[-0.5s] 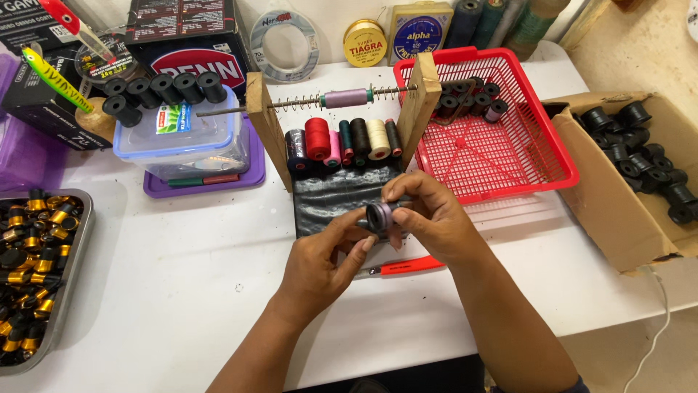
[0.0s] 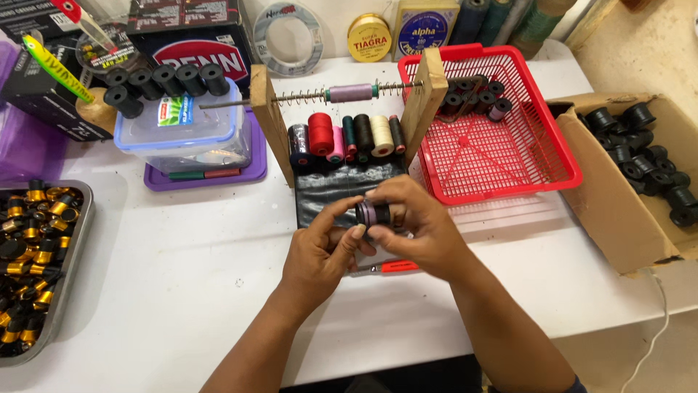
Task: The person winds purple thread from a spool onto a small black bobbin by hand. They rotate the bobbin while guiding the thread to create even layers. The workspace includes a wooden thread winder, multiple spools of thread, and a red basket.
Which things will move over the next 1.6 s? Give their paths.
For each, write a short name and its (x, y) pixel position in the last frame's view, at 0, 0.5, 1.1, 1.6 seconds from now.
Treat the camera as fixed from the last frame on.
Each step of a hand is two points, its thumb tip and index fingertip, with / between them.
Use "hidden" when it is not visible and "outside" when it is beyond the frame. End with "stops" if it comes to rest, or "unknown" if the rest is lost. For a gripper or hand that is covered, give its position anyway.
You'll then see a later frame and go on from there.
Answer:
right hand: (370, 231)/(370, 195) (369, 230)/(364, 205) (367, 230)/(358, 207) (361, 230)/(357, 210)

